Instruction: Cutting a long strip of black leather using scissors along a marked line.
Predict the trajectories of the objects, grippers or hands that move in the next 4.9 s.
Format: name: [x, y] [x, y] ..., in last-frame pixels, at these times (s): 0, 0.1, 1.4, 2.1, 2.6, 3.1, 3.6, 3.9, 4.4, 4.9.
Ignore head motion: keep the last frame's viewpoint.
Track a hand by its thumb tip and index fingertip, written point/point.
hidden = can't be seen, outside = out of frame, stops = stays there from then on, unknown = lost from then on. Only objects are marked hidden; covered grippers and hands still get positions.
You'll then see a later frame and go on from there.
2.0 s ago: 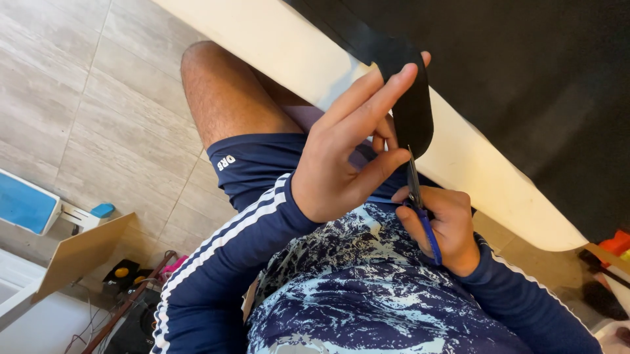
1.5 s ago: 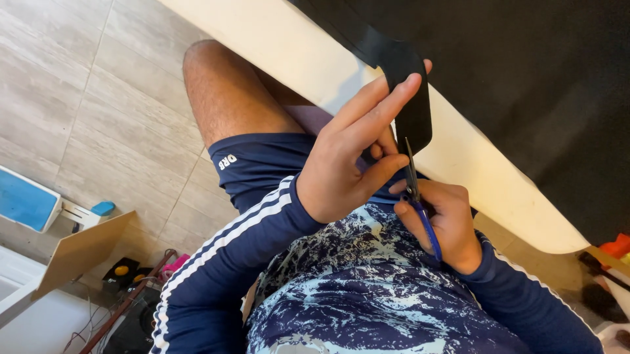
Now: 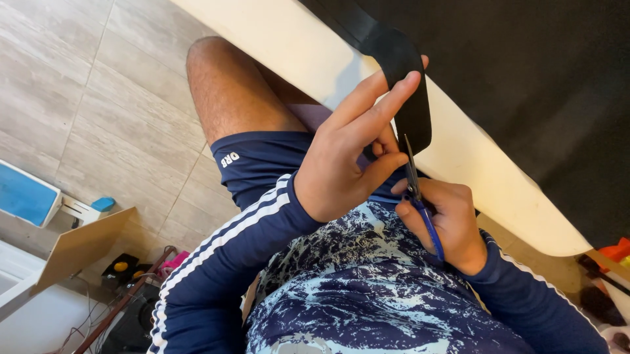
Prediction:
blue-handled scissors: [415, 198] [415, 198] [420, 196] [412, 201] [407, 202] [409, 184] [404, 184] [401, 184] [402, 195] [412, 214]
long black leather strip: [404, 69] [403, 69] [405, 75] [383, 63] [377, 56] [417, 28] [420, 26] [407, 48] [387, 61] [360, 91]
left hand: [397, 152]/[415, 80] [397, 152]/[416, 81] [399, 161]/[422, 96] [390, 133]/[389, 62] [376, 121]/[358, 21] [382, 159]/[361, 104] [385, 136]/[385, 147] [383, 148]/[385, 164] [375, 144]/[388, 142] [371, 137]/[417, 119]
right hand: [401, 206]/[395, 194] [401, 206]/[397, 196] [404, 200]/[402, 199] [396, 208]/[394, 202] [394, 209]/[391, 204] [394, 190]/[388, 195] [390, 189]/[381, 204] [383, 178]/[387, 205] [384, 199]/[381, 191] [401, 224]/[396, 213]

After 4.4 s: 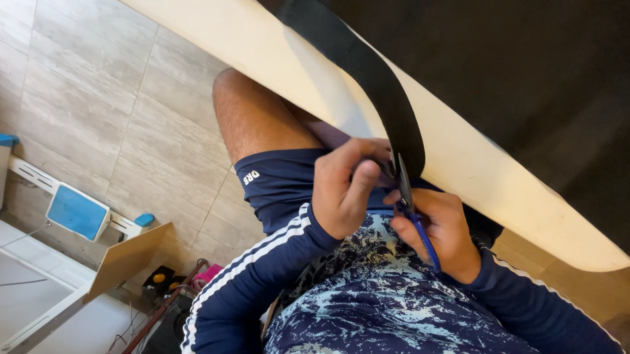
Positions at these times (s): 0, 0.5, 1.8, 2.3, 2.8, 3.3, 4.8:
blue-handled scissors: [411, 209] [425, 228] [433, 225] [434, 227] [434, 226] [431, 221] [434, 217]
long black leather strip: [382, 87] [363, 113] [390, 120] [388, 119] [385, 119] [381, 115] [388, 116]
left hand: [374, 163]/[391, 160] [375, 155]/[421, 136] [406, 181]/[435, 151] [405, 181]/[436, 153] [405, 182]/[436, 154] [406, 182]/[422, 169] [407, 184]/[428, 194]
right hand: [392, 214]/[390, 206] [413, 238]/[409, 228] [418, 231]/[417, 237] [418, 231]/[420, 235] [418, 230]/[421, 236] [414, 223]/[416, 240] [417, 225]/[418, 230]

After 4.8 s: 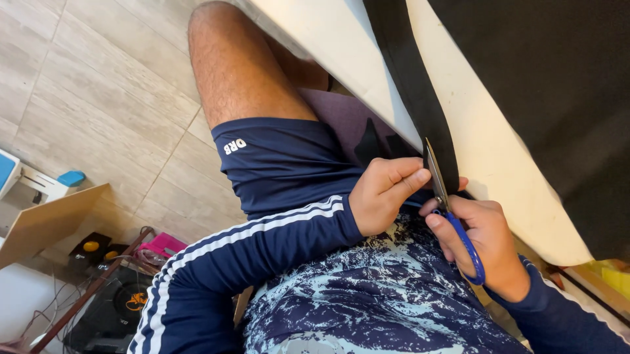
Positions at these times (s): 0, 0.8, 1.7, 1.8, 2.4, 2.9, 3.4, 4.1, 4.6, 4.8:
blue-handled scissors: [446, 207] [445, 203] [446, 196] [452, 194] [437, 197] [431, 194] [433, 194] [429, 194] [427, 186] [429, 187]
long black leather strip: [417, 92] [411, 90] [409, 85] [415, 80] [402, 82] [399, 82] [401, 82] [392, 78] stops
left hand: [429, 172]/[444, 183] [427, 177]/[412, 197] [422, 176]/[410, 197] [417, 174]/[423, 181] [400, 137]/[374, 138] [397, 139]/[366, 143] [400, 140]/[368, 145] [390, 129]/[356, 135] stops
right hand: [429, 215]/[424, 219] [427, 210]/[429, 214] [430, 211]/[444, 223] [436, 207]/[430, 206] [419, 210]/[416, 200] [411, 209]/[411, 190] [414, 201]/[415, 196] [413, 203]/[413, 199] [408, 196]/[408, 188] [409, 194]/[410, 193]

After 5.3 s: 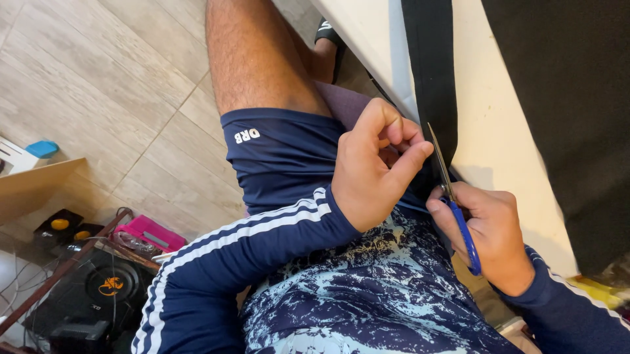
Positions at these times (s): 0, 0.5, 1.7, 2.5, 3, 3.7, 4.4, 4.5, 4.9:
blue-handled scissors: [450, 198] [451, 186] [453, 181] [453, 171] [458, 159] [460, 161] [469, 143] [468, 143] [470, 137]
long black leather strip: [435, 83] [440, 77] [451, 69] [445, 66] [450, 54] [451, 52] [459, 41] [458, 40] [458, 26]
left hand: [427, 142]/[393, 144] [431, 146]/[396, 144] [439, 136]/[403, 132] [439, 138]/[402, 135] [441, 144]/[404, 140] [439, 145]/[404, 140] [440, 140]/[405, 138] [440, 139]/[404, 134] [431, 80]/[395, 61]
right hand: [433, 202]/[435, 207] [432, 195]/[431, 197] [437, 188]/[426, 192] [435, 177]/[435, 198] [436, 167]/[450, 204] [440, 167]/[458, 209] [444, 147]/[464, 196] [445, 148]/[461, 189] [447, 142]/[443, 162]

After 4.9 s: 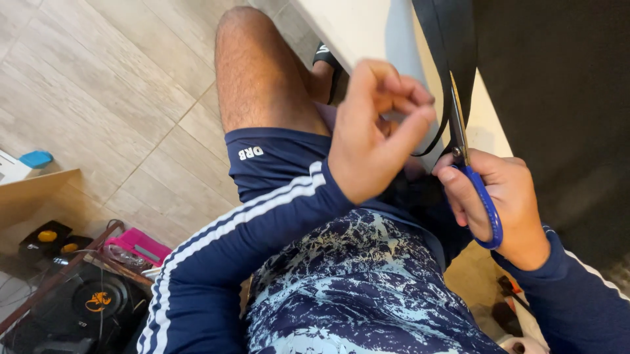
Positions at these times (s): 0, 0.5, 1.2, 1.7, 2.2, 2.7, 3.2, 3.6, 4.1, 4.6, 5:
blue-handled scissors: [465, 162] [481, 158] [490, 149] [489, 150] [486, 152] [484, 124] [487, 119] stops
long black leather strip: [457, 67] [470, 43] [464, 52] [466, 52] [463, 49] [463, 49] [463, 50] [458, 46] stops
left hand: [431, 112]/[399, 93] [454, 56]/[413, 23] [454, 67]/[419, 30] [454, 69]/[422, 35] [448, 64]/[420, 33] [453, 65]/[419, 39] [456, 66]/[422, 37] [455, 64]/[422, 38] [448, 39]/[419, 27] [444, 47]/[413, 38] [444, 49]/[414, 38]
right hand: [444, 166]/[440, 185] [464, 164]/[453, 179] [470, 158]/[458, 167] [466, 155]/[462, 174] [466, 159]/[453, 165] [465, 134]/[455, 147] [468, 129]/[455, 143] [462, 126]/[471, 159] [464, 129]/[459, 153] [463, 128]/[449, 138] [459, 127]/[461, 151]

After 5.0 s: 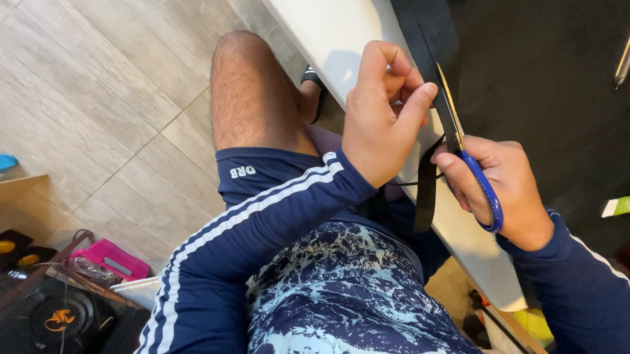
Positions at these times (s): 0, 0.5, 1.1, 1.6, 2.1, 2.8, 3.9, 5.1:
blue-handled scissors: [461, 148] [462, 148] [466, 134] [465, 131] [469, 123] [465, 102] [460, 86] [453, 57]
long black leather strip: [443, 87] [441, 78] [443, 72] [442, 69] [440, 62] [437, 57] [427, 36] [420, 18]
left hand: [429, 88]/[403, 77] [423, 68]/[395, 53] [424, 70]/[396, 57] [426, 72]/[399, 60] [427, 75]/[401, 61] [429, 79]/[402, 65] [416, 37]/[386, 19] [418, 44]/[389, 35]
right hand: [440, 155]/[441, 176] [442, 155]/[448, 178] [445, 142]/[442, 163] [443, 141]/[464, 174] [443, 132]/[474, 162] [442, 113]/[468, 150] [439, 98]/[467, 134] [432, 69]/[463, 108]

